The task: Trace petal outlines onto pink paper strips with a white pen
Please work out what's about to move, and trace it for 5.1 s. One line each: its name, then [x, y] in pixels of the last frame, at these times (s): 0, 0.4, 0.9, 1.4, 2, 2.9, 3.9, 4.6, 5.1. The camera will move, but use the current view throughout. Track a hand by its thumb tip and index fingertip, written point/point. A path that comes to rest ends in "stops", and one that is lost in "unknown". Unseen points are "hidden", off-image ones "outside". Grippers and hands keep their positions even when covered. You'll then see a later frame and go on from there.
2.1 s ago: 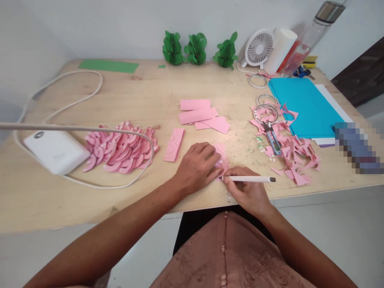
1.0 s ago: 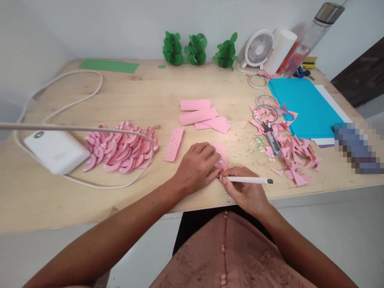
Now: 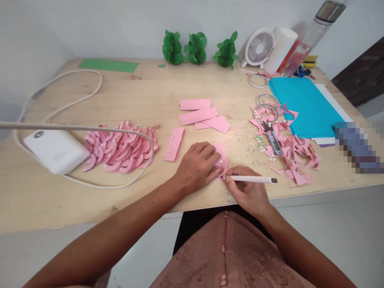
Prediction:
white pen: [251, 178] [254, 176] [248, 180] [248, 179] [253, 176] [252, 179] [256, 175] stops
right hand: [229, 175]/[225, 179] [232, 175]/[229, 178] [227, 176]/[224, 180] [227, 177]/[224, 180] [231, 175]/[229, 178] [229, 175]/[226, 179] [234, 173]/[232, 177] [235, 171]/[233, 175] [235, 169]/[233, 172]

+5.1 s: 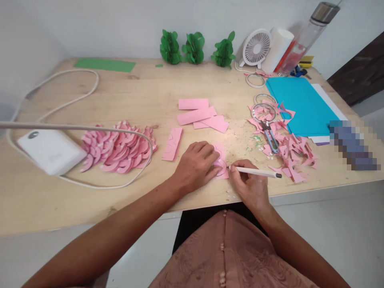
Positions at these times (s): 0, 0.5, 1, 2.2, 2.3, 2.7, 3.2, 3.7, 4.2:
right hand: [234, 168]/[231, 170] [234, 168]/[231, 169] [234, 168]/[232, 172] [234, 169]/[232, 172] [234, 169]/[232, 172] [235, 169]/[232, 172] [233, 170]/[231, 174] [234, 170]/[232, 174] [233, 168]/[228, 163]

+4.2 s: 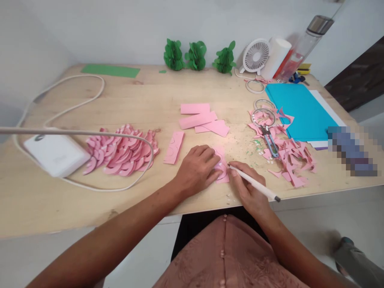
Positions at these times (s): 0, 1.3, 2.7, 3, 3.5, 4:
white pen: [253, 182] [244, 189] stops
left hand: [220, 169]/[220, 164] [215, 170]/[219, 153] [215, 170]/[219, 156] [214, 172]/[218, 155] [213, 169]/[218, 154] [213, 168]/[217, 149]

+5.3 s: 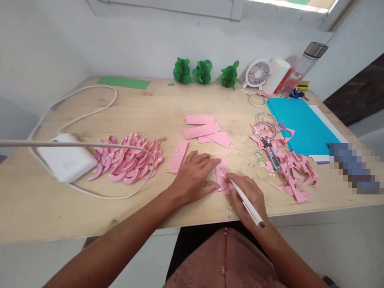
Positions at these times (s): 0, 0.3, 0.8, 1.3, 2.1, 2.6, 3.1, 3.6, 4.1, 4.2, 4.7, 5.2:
white pen: [247, 202] [250, 194] [249, 172] [242, 170] [240, 171] [240, 172] [240, 174] [241, 175] [243, 176] stops
right hand: [232, 186]/[226, 176] [233, 182]/[227, 174] [226, 167]/[224, 166] [222, 167]/[220, 167] [221, 168]/[218, 166] [221, 168]/[218, 167] [223, 169]/[219, 169] [224, 170]/[220, 170] [225, 171]/[222, 171] [225, 171]/[222, 171] [226, 172]/[223, 173] [226, 172]/[225, 174]

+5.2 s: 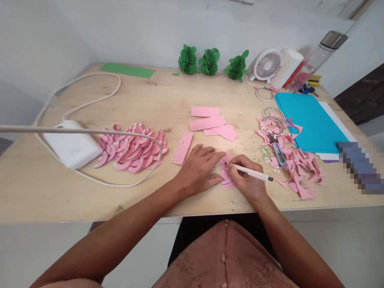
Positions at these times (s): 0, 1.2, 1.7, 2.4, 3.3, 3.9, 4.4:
white pen: [251, 172] [250, 172] [247, 174] [257, 182] [254, 189] [254, 182] [252, 182]
left hand: [220, 176]/[225, 156] [221, 176]/[225, 156] [222, 175]/[225, 156] [221, 176]/[225, 156] [221, 179]/[226, 158] [222, 181]/[223, 166] [222, 180]/[221, 171]
right hand: [231, 166]/[230, 168] [230, 167]/[229, 170] [228, 168]/[225, 171] [234, 173]/[232, 173] [235, 177]/[231, 175] [231, 174]/[230, 175] [230, 174]/[229, 175]

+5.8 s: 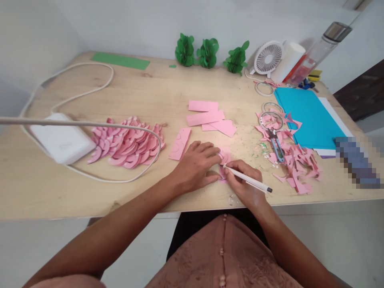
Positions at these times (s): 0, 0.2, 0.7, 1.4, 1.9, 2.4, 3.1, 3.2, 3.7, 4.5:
white pen: [248, 178] [248, 179] [248, 180] [251, 182] [253, 183] [254, 184] stops
right hand: [228, 169]/[225, 172] [229, 169]/[226, 172] [230, 169]/[227, 171] [232, 171]/[230, 173] [233, 173]/[231, 173] [234, 173]/[232, 175] [235, 175]/[232, 176] [234, 175]/[233, 176] [235, 175]/[233, 177] [234, 176]/[232, 179]

